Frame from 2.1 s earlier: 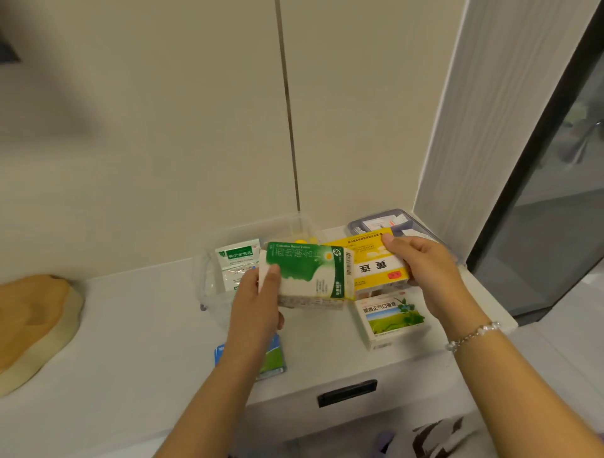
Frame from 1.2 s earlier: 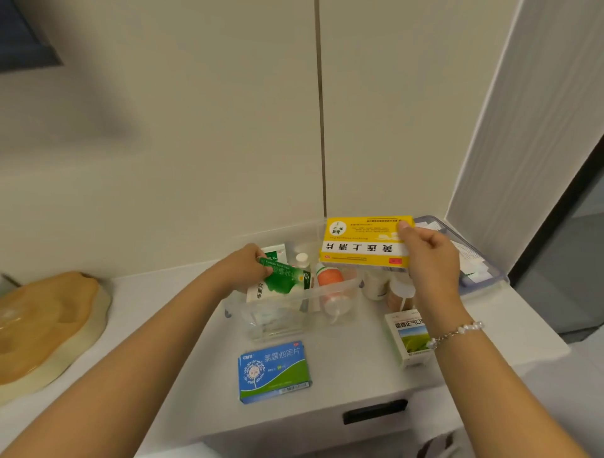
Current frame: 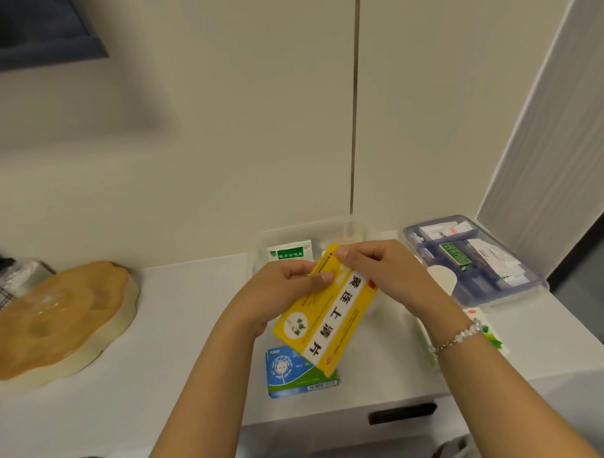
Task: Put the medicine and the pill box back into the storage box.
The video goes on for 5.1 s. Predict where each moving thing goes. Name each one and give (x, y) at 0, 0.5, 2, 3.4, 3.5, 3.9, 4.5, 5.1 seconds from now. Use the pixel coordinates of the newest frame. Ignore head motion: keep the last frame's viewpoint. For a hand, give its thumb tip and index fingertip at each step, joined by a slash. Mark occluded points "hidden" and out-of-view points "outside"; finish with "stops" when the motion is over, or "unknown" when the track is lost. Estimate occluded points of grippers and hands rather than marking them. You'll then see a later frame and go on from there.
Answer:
yellow medicine box: (327, 310) (300, 238) (325, 292) stops
white medicine box with landscape picture: (483, 332) (483, 332) (483, 332) (485, 330) (477, 316) (377, 261) (291, 277) (301, 281)
left hand: (332, 271)/(336, 276) (286, 240)/(263, 229) (277, 262)/(264, 244) (448, 319)/(429, 295) (435, 306)/(416, 282) (342, 261)/(326, 240) (267, 273)/(257, 255) (286, 267)/(268, 247)
right hand: (338, 246)/(330, 260) (329, 244)/(331, 229) (352, 242)/(341, 234) (487, 316)/(490, 323) (482, 301)/(486, 311) (397, 252)/(399, 236) (312, 262)/(307, 254) (345, 248)/(335, 242)

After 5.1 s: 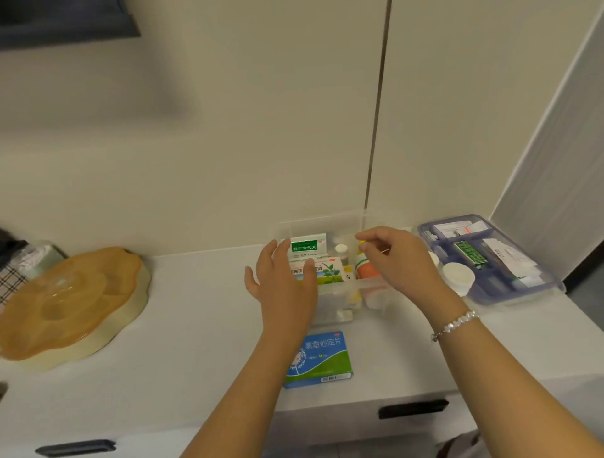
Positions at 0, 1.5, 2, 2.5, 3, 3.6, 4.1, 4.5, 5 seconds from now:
small white pill bottle: (433, 260) (440, 229) (324, 230) (306, 251) (318, 251) (307, 253) stops
brown pill bottle with white cap: (456, 280) (492, 256) (391, 231) (361, 239) (351, 258) (359, 260) (365, 262) stops
purple compartment pill tray: (487, 258) (487, 258) (487, 258) (487, 258) (487, 258) (487, 258) (488, 257) (486, 257) (507, 222)
left hand: (304, 258)/(286, 238) (437, 218)/(441, 188) (318, 225)/(314, 211) (296, 246)/(300, 231) (317, 245)/(321, 240) (382, 247)/(387, 238) (473, 272)/(479, 266) (474, 283)/(473, 272) (481, 254)/(446, 240)
right hand: (364, 242)/(353, 235) (503, 231)/(514, 219) (408, 217)/(420, 195) (358, 240)/(376, 223) (359, 251)/(361, 259) (436, 247)/(426, 238) (500, 284)/(511, 285) (511, 289)/(520, 281) (545, 262)/(565, 254)

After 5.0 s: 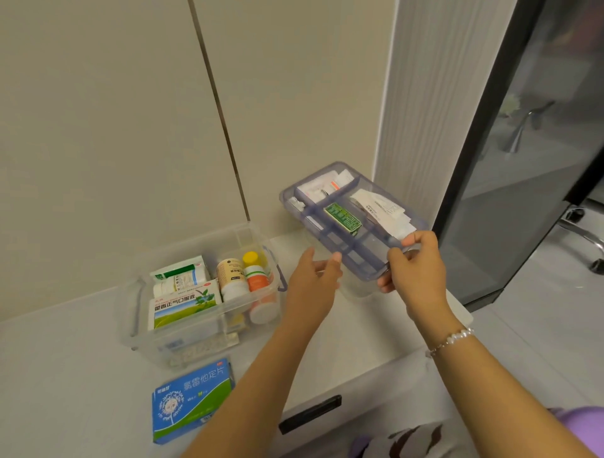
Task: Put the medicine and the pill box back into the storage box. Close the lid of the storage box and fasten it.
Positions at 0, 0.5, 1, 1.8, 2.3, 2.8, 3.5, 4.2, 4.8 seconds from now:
purple compartment pill tray: (354, 217) (280, 232) (199, 261) (187, 273) stops
clear lid with purple handle: (363, 286) (363, 286) (363, 286) (363, 286) (363, 286) (363, 286) (363, 286) (296, 213) (214, 276)
left hand: (336, 251)/(314, 241) (206, 227)/(200, 223) (114, 269)/(129, 274) (126, 298)/(122, 304) (140, 301)/(132, 288) (263, 300)/(274, 288) (323, 291)/(325, 281) (315, 237)/(304, 193) (168, 242)/(133, 214)
right hand: (390, 247)/(401, 237) (344, 244)/(354, 227) (277, 248)/(276, 226) (263, 239)/(255, 231) (272, 248)/(267, 247) (337, 277)/(342, 286) (354, 274)/(353, 280) (362, 206)/(338, 210) (311, 214)/(298, 226)

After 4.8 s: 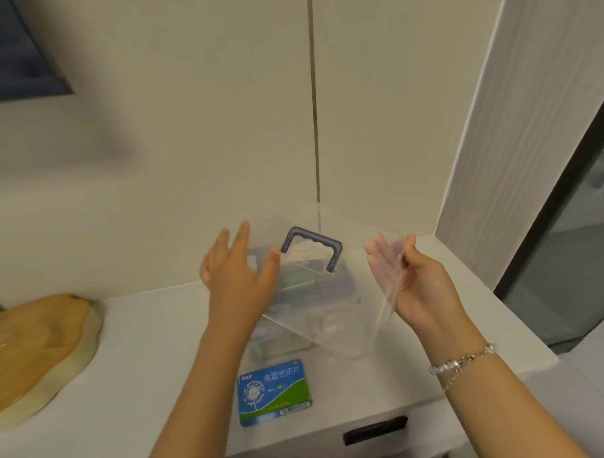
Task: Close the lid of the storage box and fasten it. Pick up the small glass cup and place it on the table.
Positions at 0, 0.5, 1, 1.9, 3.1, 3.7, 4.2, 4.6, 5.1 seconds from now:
clear lid with purple handle: (319, 279) (286, 268) (288, 265) (292, 270) (277, 258) stops
clear plastic storage box: (298, 319) (298, 319) (298, 319) (293, 314) (283, 298) (278, 293) stops
left hand: (274, 245)/(246, 219) (226, 255)/(205, 247) (219, 268)/(215, 273) (230, 280)/(218, 284) (220, 269)/(213, 260) (512, 363)/(515, 334) outside outside outside
right hand: (403, 233)/(393, 243) (349, 249)/(355, 234) (337, 250)/(346, 231) (335, 259)/(341, 268) (329, 252)/(333, 237) outside outside outside outside

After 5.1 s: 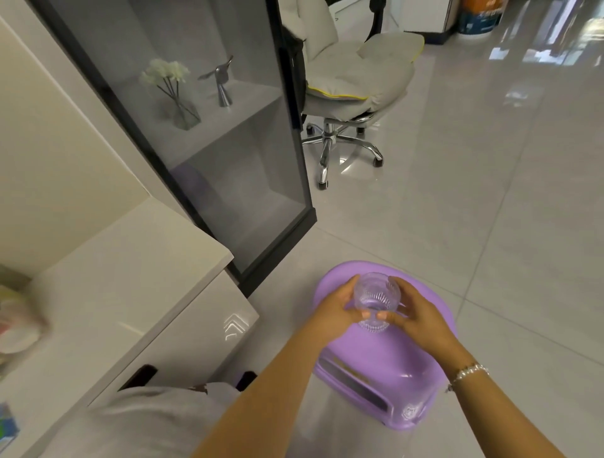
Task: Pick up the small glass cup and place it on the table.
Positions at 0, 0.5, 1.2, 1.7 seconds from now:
small ribbed glass cup: (376, 301) (310, 264) (30, 342) (47, 357)
left hand: (367, 314)/(356, 277) (291, 279)/(290, 241) outside outside
right hand: (375, 314)/(386, 278) (294, 284)/(299, 239) outside outside

